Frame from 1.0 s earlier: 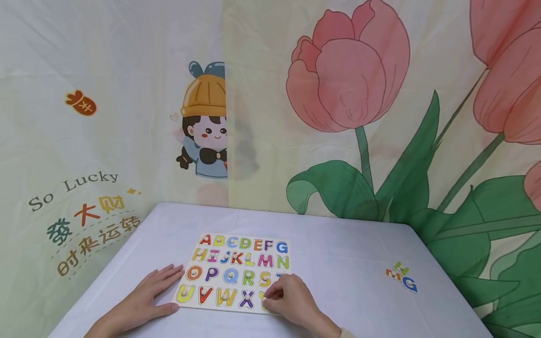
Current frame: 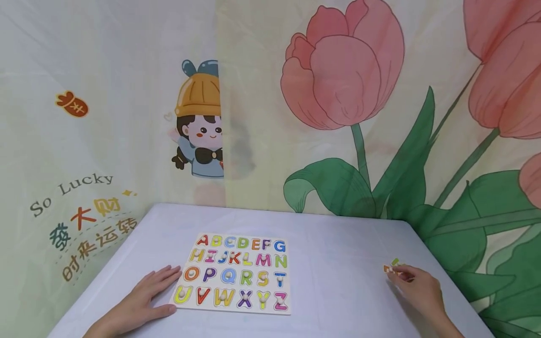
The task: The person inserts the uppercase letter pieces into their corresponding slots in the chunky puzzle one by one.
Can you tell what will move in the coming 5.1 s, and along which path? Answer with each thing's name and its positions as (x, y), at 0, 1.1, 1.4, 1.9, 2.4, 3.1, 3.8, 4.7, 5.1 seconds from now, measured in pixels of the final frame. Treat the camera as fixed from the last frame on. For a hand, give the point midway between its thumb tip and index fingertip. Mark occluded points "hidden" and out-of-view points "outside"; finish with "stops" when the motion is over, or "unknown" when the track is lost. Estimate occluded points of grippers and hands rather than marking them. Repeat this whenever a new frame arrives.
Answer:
orange letter E piece: (390, 270) (386, 269) (357, 263) (295, 250) (257, 244) stops
right hand: (390, 273) (387, 271) (358, 263) (293, 250) (258, 243) (251, 245) (296, 237) (401, 268) (399, 266)

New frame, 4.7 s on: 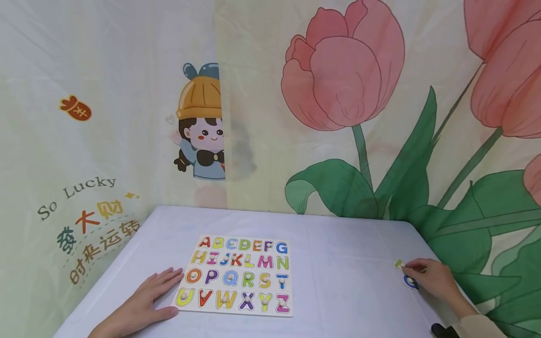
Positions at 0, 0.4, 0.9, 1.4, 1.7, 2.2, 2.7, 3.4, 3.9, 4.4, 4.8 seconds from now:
green letter N piece: (400, 266) (399, 265) (393, 263) (362, 255) (333, 253) (293, 260) (282, 262) stops
right hand: (404, 270) (402, 267) (395, 265) (363, 257) (334, 255) (293, 261) (280, 263) (281, 263) (347, 257) (410, 275) (409, 283)

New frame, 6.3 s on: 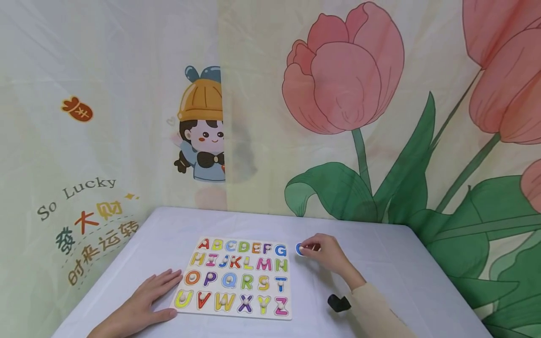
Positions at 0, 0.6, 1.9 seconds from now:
blue letter G piece: (302, 249) (280, 250) (280, 249)
right hand: (298, 251) (277, 251) (283, 247)

